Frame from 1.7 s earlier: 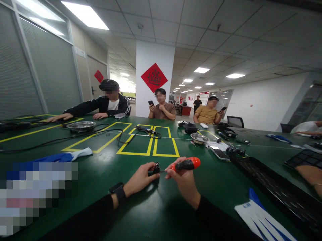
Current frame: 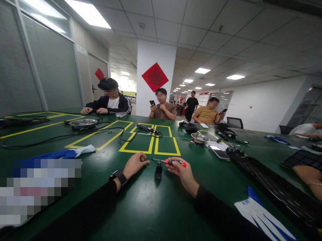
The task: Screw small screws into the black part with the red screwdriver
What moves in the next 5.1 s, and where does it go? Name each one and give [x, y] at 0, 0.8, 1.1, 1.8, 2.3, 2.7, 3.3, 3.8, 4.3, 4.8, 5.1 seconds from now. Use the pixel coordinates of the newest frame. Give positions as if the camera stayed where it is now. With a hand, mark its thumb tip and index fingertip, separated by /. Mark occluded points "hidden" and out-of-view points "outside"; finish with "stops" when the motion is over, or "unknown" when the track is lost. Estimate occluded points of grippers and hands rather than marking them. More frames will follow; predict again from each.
red and black screwdriver: [173, 162] [172, 161] [173, 161] [171, 169] [172, 170] [170, 166] [169, 166] [171, 170] [170, 176] [187, 157] [189, 166]
left hand: [149, 161]/[146, 159] [150, 156]/[148, 159] [149, 155]/[149, 156] [150, 155]/[152, 158] [160, 169]/[161, 174] [161, 176]/[162, 164] [160, 175]/[165, 166] [161, 175]/[165, 162] [160, 175]/[165, 160] [162, 174]/[163, 166] [162, 174]/[162, 168]
right hand: [174, 162]/[172, 159] [177, 160]/[173, 158] [177, 161]/[174, 158] [166, 173]/[166, 169] [166, 173]/[165, 172] [163, 172]/[163, 173] [163, 172]/[161, 174] [168, 166]/[165, 165] [173, 170]/[168, 169] [182, 160]/[179, 158] [178, 167]/[175, 165]

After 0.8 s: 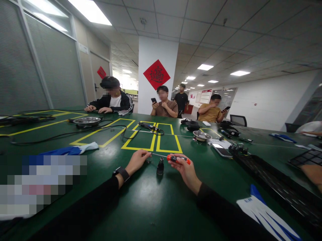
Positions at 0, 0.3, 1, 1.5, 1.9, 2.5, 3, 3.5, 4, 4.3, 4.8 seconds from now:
red and black screwdriver: [174, 158] [175, 158] [173, 166] [174, 168] [172, 163] [171, 163] [173, 167] [172, 173] [189, 154] [192, 163] [188, 162]
left hand: [152, 153]/[151, 156] [152, 152]/[151, 154] [152, 152]/[154, 156] [162, 166]/[163, 171] [163, 173]/[164, 161] [162, 172]/[167, 164] [163, 172]/[167, 159] [162, 172]/[167, 157] [164, 171]/[165, 164] [165, 171]/[164, 165] [164, 170]/[163, 166]
right hand: [179, 158]/[175, 156] [179, 158]/[176, 156] [168, 170]/[168, 166] [167, 170]/[167, 169] [166, 169]/[165, 170] [165, 169]/[164, 171] [170, 164]/[167, 163] [175, 167]/[170, 166] [184, 157]/[181, 155] [180, 164]/[177, 162] [177, 164]/[175, 162]

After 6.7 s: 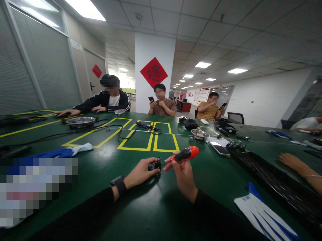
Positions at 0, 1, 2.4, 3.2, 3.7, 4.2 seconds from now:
red and black screwdriver: [182, 155] [187, 158] [170, 178] stops
left hand: [160, 170]/[162, 165] [159, 170]/[162, 164] [154, 156]/[154, 159] [150, 160]/[148, 163] [149, 162]/[148, 164] [149, 163]/[148, 165]
right hand: [174, 161]/[175, 155] [177, 160]/[177, 157] [170, 170]/[164, 172] [166, 168]/[165, 169] stops

